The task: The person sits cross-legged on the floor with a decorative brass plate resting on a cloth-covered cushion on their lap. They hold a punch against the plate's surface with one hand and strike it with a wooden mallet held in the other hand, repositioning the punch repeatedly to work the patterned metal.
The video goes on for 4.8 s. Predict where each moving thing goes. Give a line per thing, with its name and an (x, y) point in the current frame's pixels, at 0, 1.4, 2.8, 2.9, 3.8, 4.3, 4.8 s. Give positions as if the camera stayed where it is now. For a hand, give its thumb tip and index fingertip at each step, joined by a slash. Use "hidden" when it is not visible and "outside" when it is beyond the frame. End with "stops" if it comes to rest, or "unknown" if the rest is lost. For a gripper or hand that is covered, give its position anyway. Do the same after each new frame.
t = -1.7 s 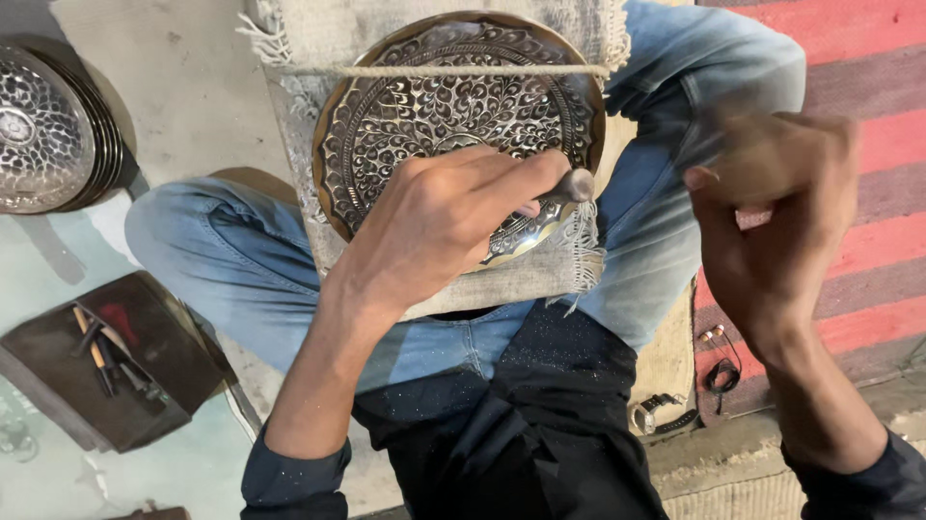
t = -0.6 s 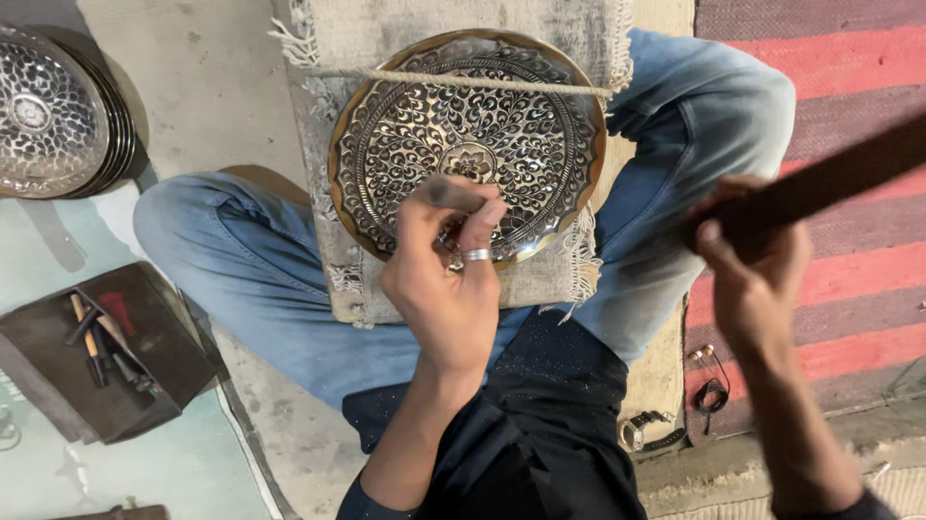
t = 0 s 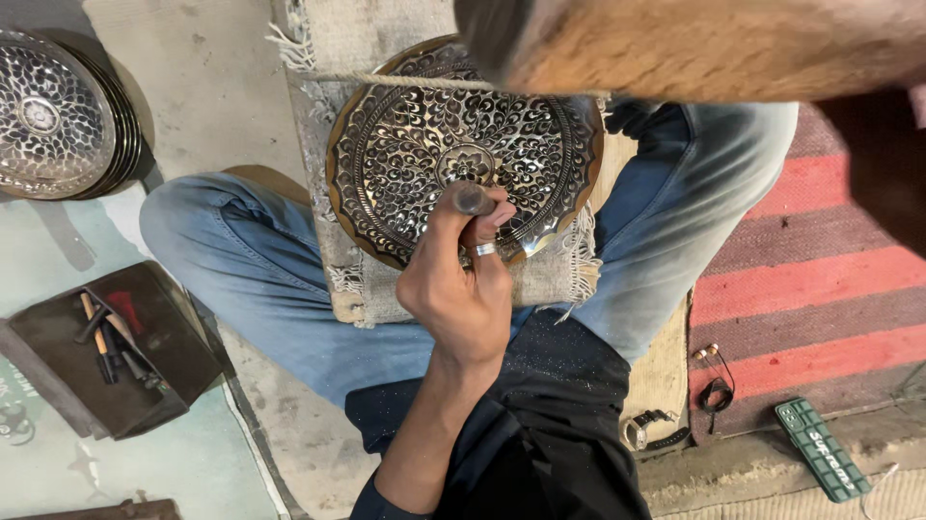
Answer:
wooden mallet stick with red tape: (709, 46) (625, 120) (695, 42) (611, 132) (804, 42) (648, 132) (697, 96)
metal punch: (472, 201) (479, 209) (476, 202) (476, 212) (481, 189) (501, 208) (496, 194)
left hand: (479, 232)/(477, 186) (478, 221)/(484, 197) (469, 236)/(478, 189) (472, 237)/(479, 190) (488, 208)/(490, 181) (490, 219)/(499, 183) (487, 215)/(491, 180)
right hand: (763, 108)/(777, 32) (782, 87)/(734, 27) (734, 88)/(717, 36) (727, 79)/(716, 30) (764, 116)/(774, 89) (778, 95)/(753, 59) (843, 65)/(831, 37)

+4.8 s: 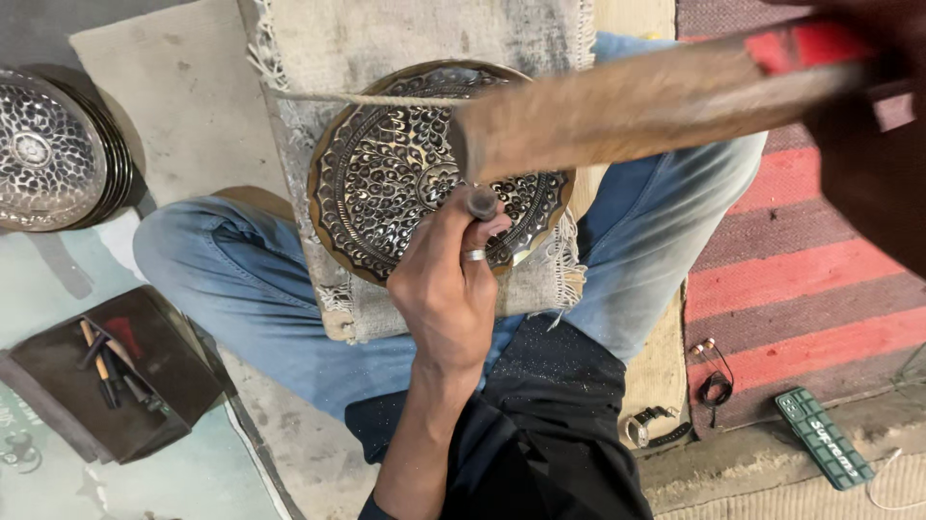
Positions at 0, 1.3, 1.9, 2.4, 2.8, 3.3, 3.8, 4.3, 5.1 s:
wooden mallet stick with red tape: (673, 98) (611, 132) (617, 134) (609, 139) (610, 142) (697, 63) (603, 87) (582, 143) (626, 98)
metal punch: (482, 204) (485, 210) (487, 212) (488, 207) (486, 204) (451, 215) (464, 219) stops
left hand: (475, 225)/(475, 191) (469, 233)/(479, 194) (471, 233)/(484, 202) (473, 232)/(482, 191) (473, 220)/(485, 188) (470, 227)/(460, 210) (461, 238)/(466, 206) stops
right hand: (812, 62)/(798, 36) (699, 85)/(684, 62) (705, 88)/(708, 48) (735, 97)/(709, 66) (744, 124)/(720, 94) (743, 109)/(792, 6) (715, 96)/outside (707, 116)/(674, 61) (699, 132)/(659, 85)

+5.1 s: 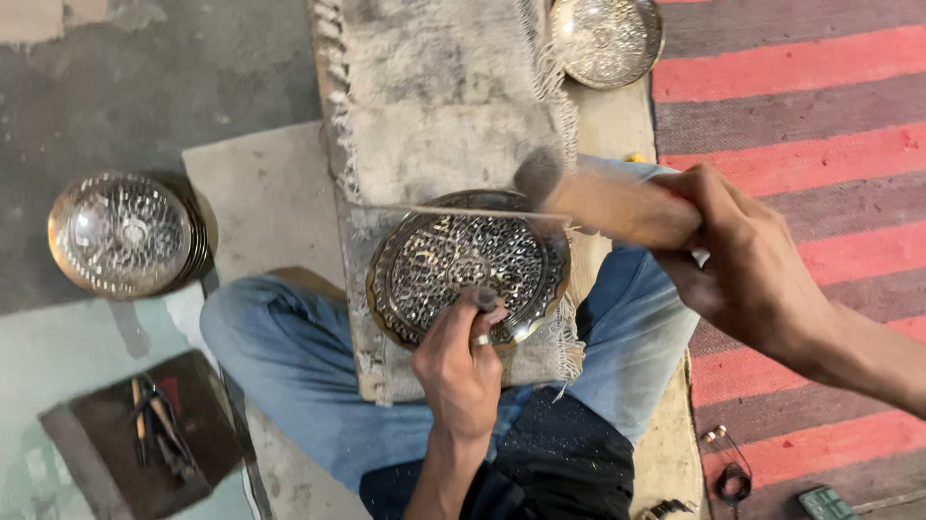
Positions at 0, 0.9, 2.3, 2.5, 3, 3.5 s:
wooden mallet stick with red tape: (615, 205) (667, 166) (565, 205) (558, 234) (538, 250) (541, 226)
metal punch: (485, 299) (479, 295) (463, 300) stops
left hand: (477, 322)/(484, 288) (470, 322)/(479, 283) (464, 321)/(465, 291) (466, 321)/(469, 294) stops
right hand: (677, 233)/(640, 197) (678, 210)/(688, 140) (662, 207)/(626, 142) (637, 208)/(615, 160) (634, 204)/(621, 179) (633, 220)/(600, 171)

